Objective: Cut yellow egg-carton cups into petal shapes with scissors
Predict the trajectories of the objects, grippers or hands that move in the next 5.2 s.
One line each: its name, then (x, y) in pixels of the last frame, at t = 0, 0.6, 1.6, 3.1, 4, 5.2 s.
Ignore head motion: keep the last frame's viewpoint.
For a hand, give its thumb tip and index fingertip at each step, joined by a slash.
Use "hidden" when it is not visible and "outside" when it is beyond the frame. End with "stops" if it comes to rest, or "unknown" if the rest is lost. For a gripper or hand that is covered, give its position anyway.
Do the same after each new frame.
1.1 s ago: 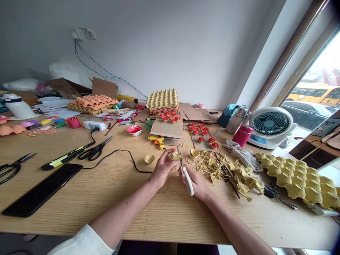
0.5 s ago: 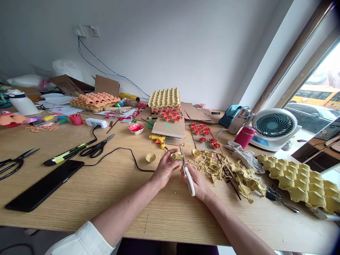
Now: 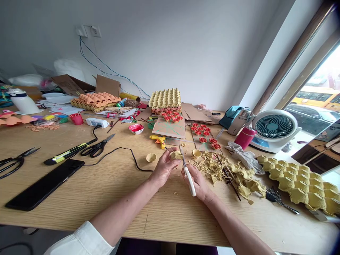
white-handled scissors: (187, 173) (187, 172) (190, 166) (196, 163) (192, 170) (192, 168)
yellow egg-carton cup: (151, 157) (151, 157) (151, 157) (157, 151) (150, 157) (150, 157)
left hand: (181, 161)/(177, 150) (179, 158)/(175, 148) (179, 158)/(176, 148) (165, 149)/(166, 150) (172, 155)/(175, 152) (159, 159)/(157, 157)
right hand: (184, 173)/(185, 179) (183, 173)/(185, 179) (185, 169)/(187, 173) (192, 164)/(189, 168) (194, 164)/(187, 175) (195, 164)/(187, 174)

